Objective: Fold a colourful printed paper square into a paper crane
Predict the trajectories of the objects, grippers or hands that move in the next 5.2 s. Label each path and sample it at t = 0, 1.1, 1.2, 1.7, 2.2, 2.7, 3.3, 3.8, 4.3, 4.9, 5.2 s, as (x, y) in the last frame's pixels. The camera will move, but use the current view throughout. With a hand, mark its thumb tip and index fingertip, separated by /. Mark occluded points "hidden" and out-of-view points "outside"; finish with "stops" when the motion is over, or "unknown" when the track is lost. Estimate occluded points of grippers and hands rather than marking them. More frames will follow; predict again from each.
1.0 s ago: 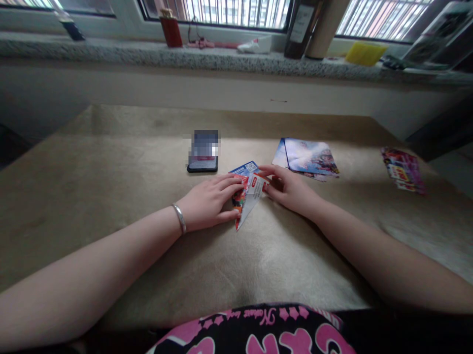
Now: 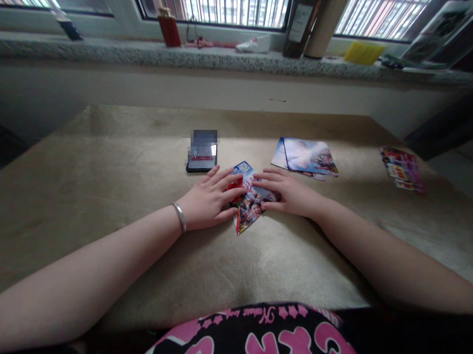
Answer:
colourful printed paper square: (248, 196) (247, 195) (248, 194) (247, 190) (251, 186) (248, 184) (250, 186) (251, 184) (249, 186) (246, 188) (246, 188)
left hand: (239, 210)/(247, 192) (222, 198)/(225, 193) (223, 198)/(224, 193) (215, 193)/(208, 198) (219, 196)/(215, 199) (228, 189)/(213, 194) (221, 191)/(209, 193) (224, 193)/(223, 187) (220, 187)/(220, 189) (233, 207)/(241, 204) (233, 210)/(239, 210)
right hand: (260, 207)/(251, 186) (272, 211)/(262, 198) (270, 206)/(262, 199) (279, 198)/(271, 200) (291, 200)/(285, 206) (266, 191)/(282, 197) (278, 200)/(286, 197) (278, 199)/(281, 194) (277, 197)/(274, 201) (268, 205)/(264, 207) (269, 206)/(265, 209)

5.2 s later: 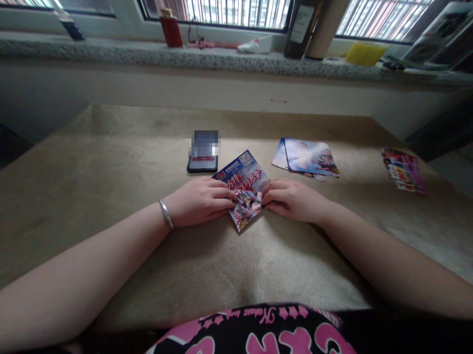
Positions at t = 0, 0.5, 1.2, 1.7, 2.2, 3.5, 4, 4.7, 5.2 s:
colourful printed paper square: (244, 188) (243, 183) (237, 182) (237, 182) (237, 181) stops
left hand: (231, 210)/(237, 210) (227, 206)/(226, 208) (233, 205)/(231, 205) (230, 193)/(228, 196) (226, 193)/(225, 192) (230, 200)/(228, 195) (229, 200)/(227, 194) (230, 200)/(233, 192) (233, 207)/(239, 193)
right hand: (267, 207)/(264, 210) (266, 203)/(265, 208) (257, 204)/(254, 206) (258, 201)/(254, 200) (257, 200)/(251, 200) (260, 196)/(253, 196) stops

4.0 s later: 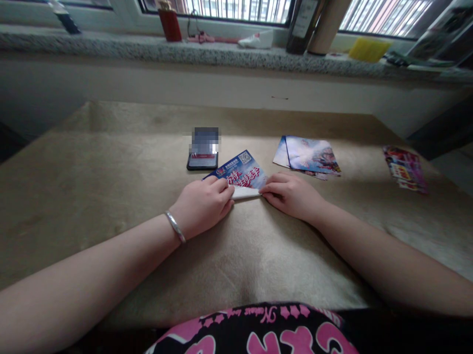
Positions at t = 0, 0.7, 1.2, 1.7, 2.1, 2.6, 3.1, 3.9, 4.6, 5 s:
left hand: (232, 200)/(231, 194) (233, 200)/(237, 192) (237, 207)/(243, 193) (241, 213)/(247, 193) (241, 213)/(247, 193) (244, 210)/(247, 198) (242, 213)/(247, 197) stops
right hand: (265, 195)/(260, 196) (264, 195)/(259, 196) (263, 195)/(258, 196) (261, 195)/(258, 196) (262, 195)/(258, 197) (264, 195)/(260, 196) (265, 196)/(257, 198) (269, 198)/(258, 199) (284, 193)/(271, 197) (292, 190)/(278, 198)

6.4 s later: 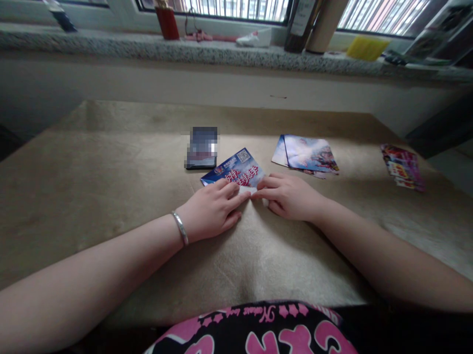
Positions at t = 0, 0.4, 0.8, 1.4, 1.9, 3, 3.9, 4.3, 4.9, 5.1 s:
colourful printed paper square: (240, 175) (240, 176) (240, 176) (242, 178) (243, 180) (245, 180) (245, 181) (246, 181) (248, 180) (258, 189)
left hand: (243, 213)/(249, 195) (241, 212)/(250, 199) (240, 212)/(248, 199) (231, 207)/(241, 205) (224, 204)/(230, 211) (220, 209)/(229, 211) (222, 207)/(222, 213) (222, 206)/(220, 213) (235, 206)/(246, 203) (238, 208)/(251, 210)
right hand: (269, 201)/(252, 199) (267, 201)/(251, 200) (266, 201)/(251, 200) (270, 201)/(253, 202) (272, 202)/(255, 203) (269, 205)/(256, 204) (284, 193)/(272, 202) (291, 190)/(281, 199) (284, 188)/(272, 194) (280, 193)/(265, 197)

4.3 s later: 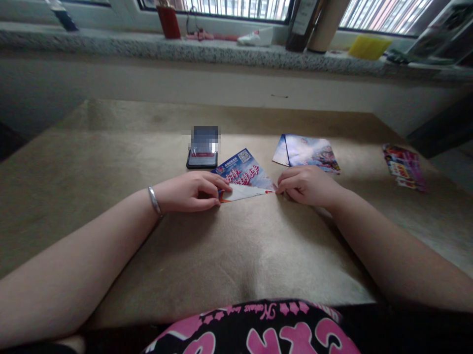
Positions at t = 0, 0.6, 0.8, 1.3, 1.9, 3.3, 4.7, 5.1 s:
colourful printed paper square: (242, 177) (244, 176) (254, 185) (254, 188) (250, 182) (251, 179) (255, 184) (255, 184)
left hand: (218, 201)/(217, 208) (231, 201)/(242, 199) (234, 204)/(248, 206) (231, 200)/(242, 201) (233, 203)/(243, 193) (228, 199)/(237, 187) (233, 199)/(237, 201) (235, 198)/(238, 195)
right hand: (288, 187)/(278, 196) (281, 184)/(269, 190) (277, 189)/(261, 193) (273, 193)/(259, 196) (260, 209)/(247, 197) (270, 193)/(267, 196) (264, 187)/(268, 190) (262, 186)/(265, 187)

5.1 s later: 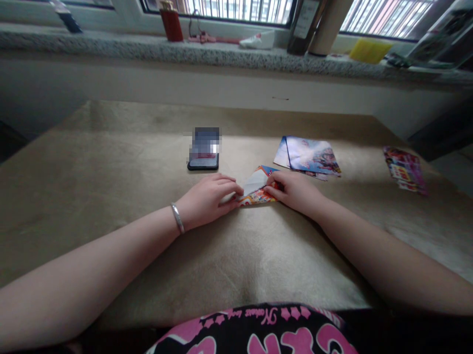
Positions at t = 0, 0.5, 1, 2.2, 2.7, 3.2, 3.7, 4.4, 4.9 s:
colourful printed paper square: (259, 188) (261, 189) (264, 186) (268, 182) stops
right hand: (266, 190)/(268, 190) (268, 191)/(271, 193) (274, 186)/(277, 185) (257, 200)/(251, 198) (252, 197)/(254, 196) (247, 193)/(255, 195) (247, 193)/(253, 194) (247, 192)/(253, 194) (247, 199)/(242, 201)

